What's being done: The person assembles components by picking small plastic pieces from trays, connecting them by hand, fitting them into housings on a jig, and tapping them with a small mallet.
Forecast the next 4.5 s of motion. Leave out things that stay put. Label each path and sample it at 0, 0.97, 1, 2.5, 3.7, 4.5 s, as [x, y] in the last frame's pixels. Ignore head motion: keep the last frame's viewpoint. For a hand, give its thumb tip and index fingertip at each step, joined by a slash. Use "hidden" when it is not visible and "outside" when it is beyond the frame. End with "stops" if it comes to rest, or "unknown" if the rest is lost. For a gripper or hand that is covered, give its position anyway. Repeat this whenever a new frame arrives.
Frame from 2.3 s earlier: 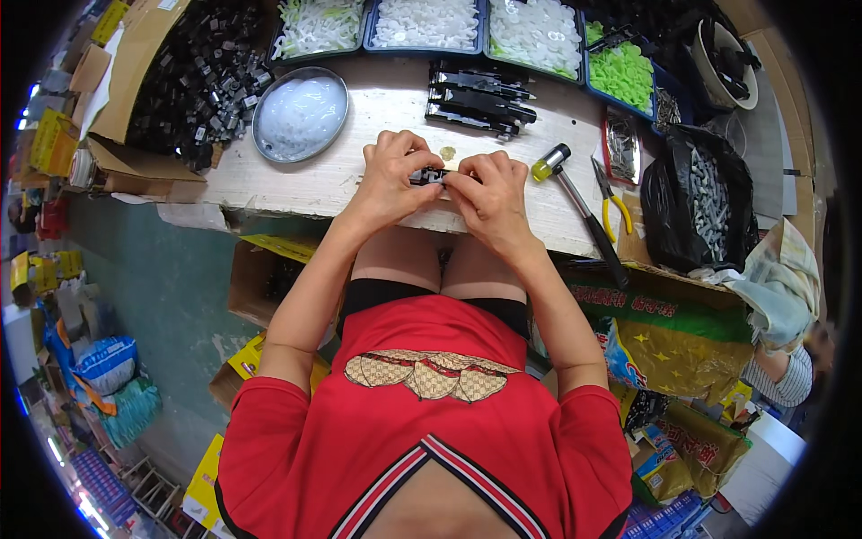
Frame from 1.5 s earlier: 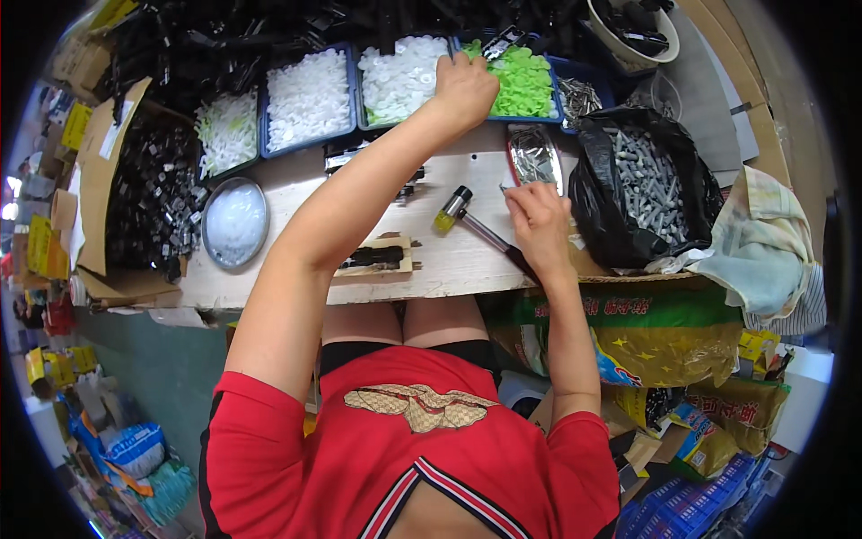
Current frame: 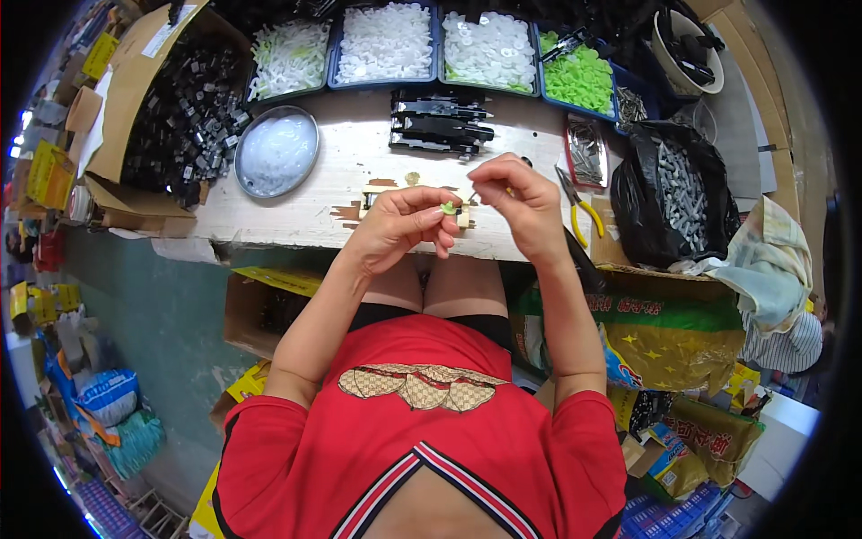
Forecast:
small green plastic gear: [448, 209] [433, 225] [434, 224] hidden [422, 205] [422, 205]
thin metal pin: [473, 197] [439, 224] [441, 224] hidden hidden hidden
left hand: [437, 210]/[457, 199] [421, 226]/[435, 219] [420, 225]/[434, 218] [409, 213]/[408, 208] [355, 130]/[347, 117] [287, 47]/[289, 51]
right hand: [482, 189]/[477, 179] [436, 216]/[430, 209] [436, 215]/[430, 208] [426, 208]/[427, 207] [676, 209]/[685, 195] [680, 204]/[685, 195]

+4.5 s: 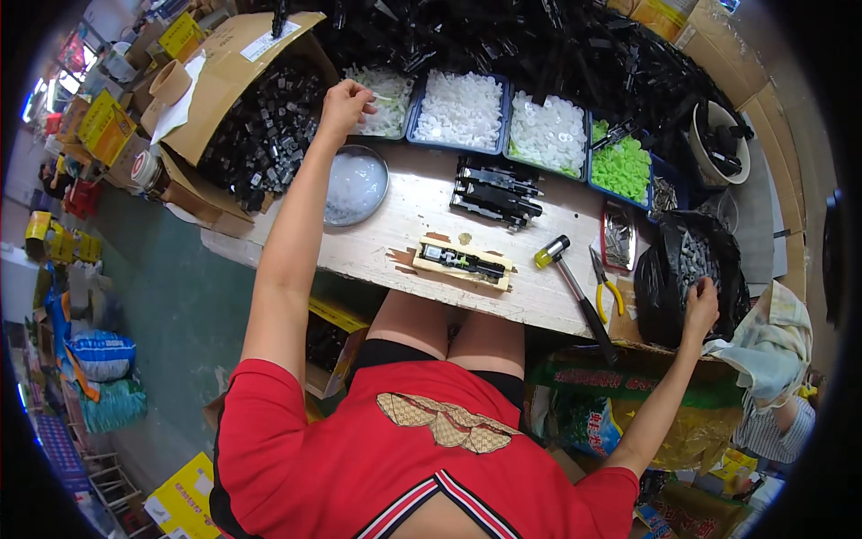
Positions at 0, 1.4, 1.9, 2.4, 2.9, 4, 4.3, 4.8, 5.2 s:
thin white-green plastic lever: [379, 100] [335, 201] [334, 203] [450, 245] [467, 257] stops
small gray plastic piece: hidden hidden [588, 253] [485, 258] [484, 264] [495, 267] [491, 267] stops
left hand: [369, 92]/[370, 96] [331, 204]/[331, 203] [335, 208]/[333, 203] [445, 248]/[445, 240] [455, 262]/[455, 253] [460, 269]/[460, 254] [461, 269]/[461, 252] [461, 269]/[461, 255] [458, 268]/[456, 267]
right hand: [696, 288]/[703, 279] [682, 270]/[691, 258] [580, 273]/[585, 252] [492, 271]/[494, 258] [492, 277]/[494, 265] [509, 276]/[509, 265] [504, 274]/[506, 262] [499, 272]/[502, 262] [508, 278]/[501, 268]

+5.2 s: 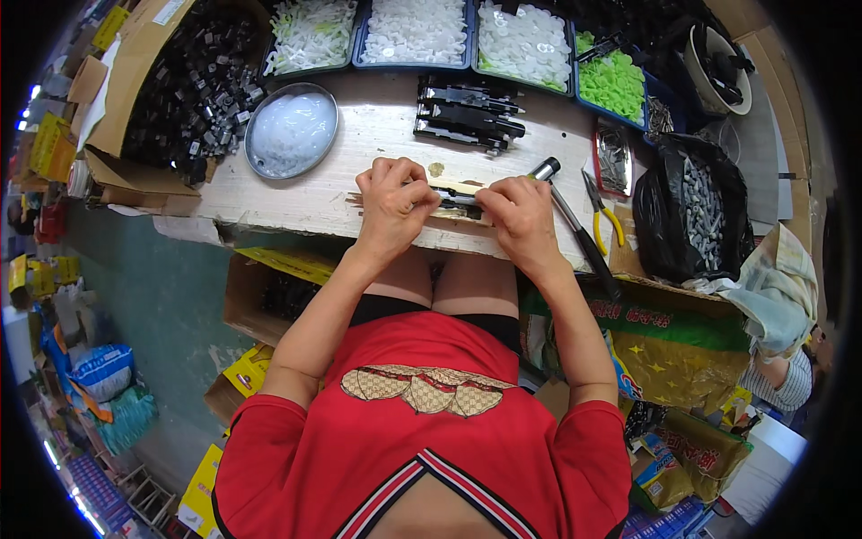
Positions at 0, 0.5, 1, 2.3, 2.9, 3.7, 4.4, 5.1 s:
small mallet with yellow tip: [568, 213] [568, 213] [568, 213] [568, 213] [564, 207] [519, 221] [499, 215] [477, 163]
black plastic housing cover: [594, 50] [594, 50] [603, 45] [410, 187] [442, 193] stops
left hand: [432, 203]/[430, 203] [432, 201]/[427, 201] [424, 209]/[423, 206] [386, 198]/[386, 166] [390, 200]/[422, 181] [394, 205]/[435, 195] [399, 195]/[428, 158] [432, 238]/[452, 212]
right hand: [492, 210]/[483, 199] [489, 222]/[477, 209] [598, 64]/[599, 55] [408, 200]/[407, 176] [547, 199]/[560, 176] [503, 216]/[508, 200] [475, 211]/[481, 198] [454, 160]/[458, 154]

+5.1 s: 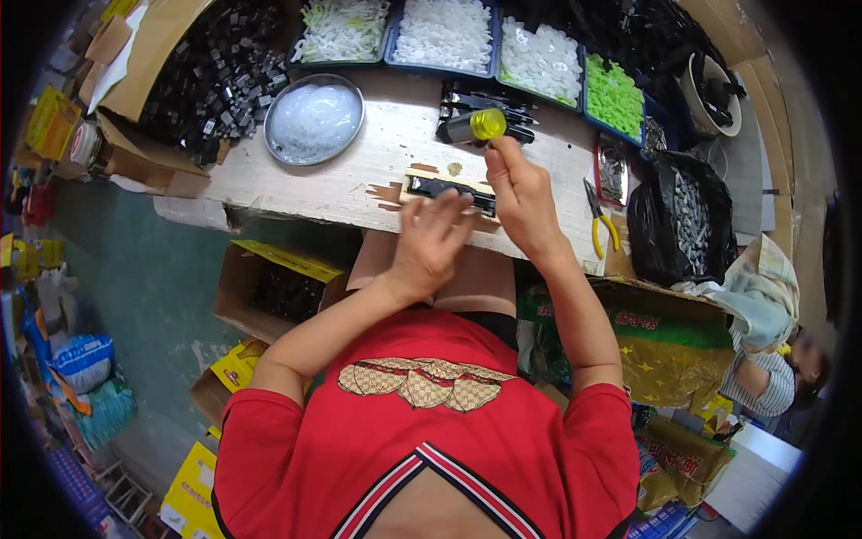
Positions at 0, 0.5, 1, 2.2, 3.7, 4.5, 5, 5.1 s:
small mallet with yellow tip: [501, 164] [510, 182] [571, 223] stops
black plastic housing: [454, 197] [454, 197] [496, 118] [490, 100] stops
black plastic housing cover: [454, 191] [454, 191] [497, 110] [491, 95] stops
black plastic housing: hidden hidden hidden outside [454, 195] stops
left hand: [447, 234]/[468, 211] [450, 227]/[461, 205] [472, 129]/[482, 118] [241, 152]/[235, 144] [421, 181]/[418, 180] [420, 175]/[414, 167] [456, 53]/[451, 35] [456, 53]/[450, 38]
right hand: [479, 161]/[481, 155] [496, 179]/[499, 176] [561, 201]/[566, 186] outside [469, 195]/[469, 181] [548, 169]/[547, 162] [617, 176]/[615, 174] [619, 173]/[616, 171]

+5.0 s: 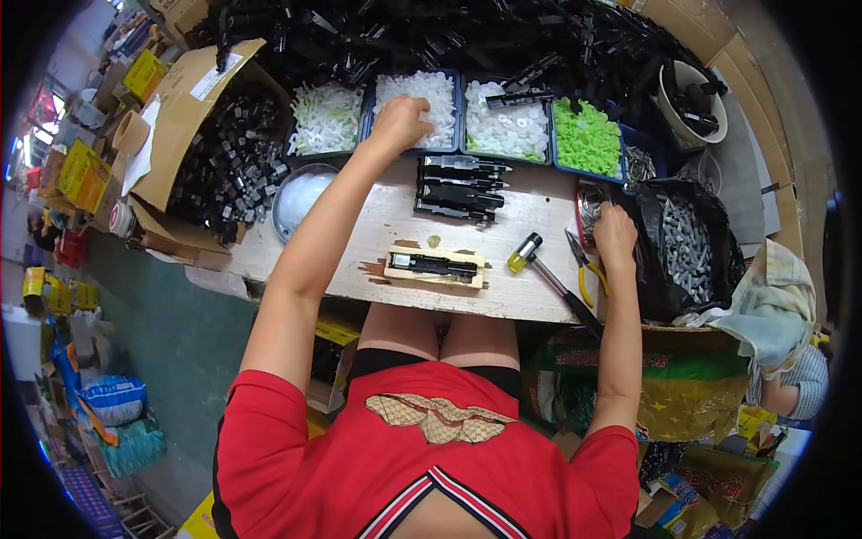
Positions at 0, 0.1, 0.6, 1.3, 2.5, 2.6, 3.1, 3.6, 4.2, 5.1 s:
small white plastic gear: hidden hidden [413, 120] [434, 260] [422, 263] [420, 263] [419, 262] hidden hidden hidden
left hand: [431, 126]/[425, 108] [432, 126]/[426, 112] [404, 118]/[410, 110] [424, 259]/[431, 248] [418, 270]/[426, 249] [417, 270]/[425, 250] [415, 270]/[421, 254] [409, 255]/[406, 237] [417, 261]/[415, 249] [467, 138]/[472, 133]
right hand: [607, 218]/[606, 216] [608, 214]/[606, 212] [599, 213]/[595, 206] [452, 267]/[444, 260] [434, 261]/[432, 257] [432, 262]/[427, 256] [432, 268]/[429, 257] [434, 257]/[437, 254] [431, 257]/[428, 256] [508, 257]/[510, 253]

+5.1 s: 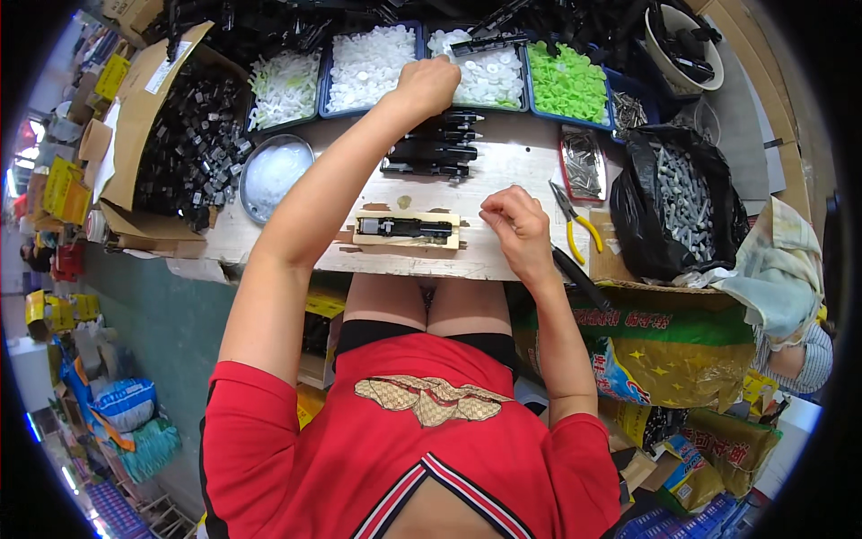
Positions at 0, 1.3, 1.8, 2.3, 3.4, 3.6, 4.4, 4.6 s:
small white plastic gear: hidden [411, 240] [394, 232] hidden hidden hidden hidden hidden
small green plastic gear: hidden hidden hidden hidden hidden hidden [525, 102] [469, 181]
left hand: [436, 90]/[442, 85] [407, 245]/[419, 233] [386, 234]/[392, 228] [383, 225]/[379, 206] [546, 104]/[544, 94] [556, 97]/[554, 88] [517, 105]/[525, 96] [461, 178]/[468, 164]
right hand: [487, 213]/[488, 208] [421, 221]/[420, 221] [408, 231]/[404, 229] [418, 228]/[416, 222] [556, 204]/[557, 200] [567, 197]/[568, 194] [584, 171]/[582, 163] [549, 175]/[547, 166]

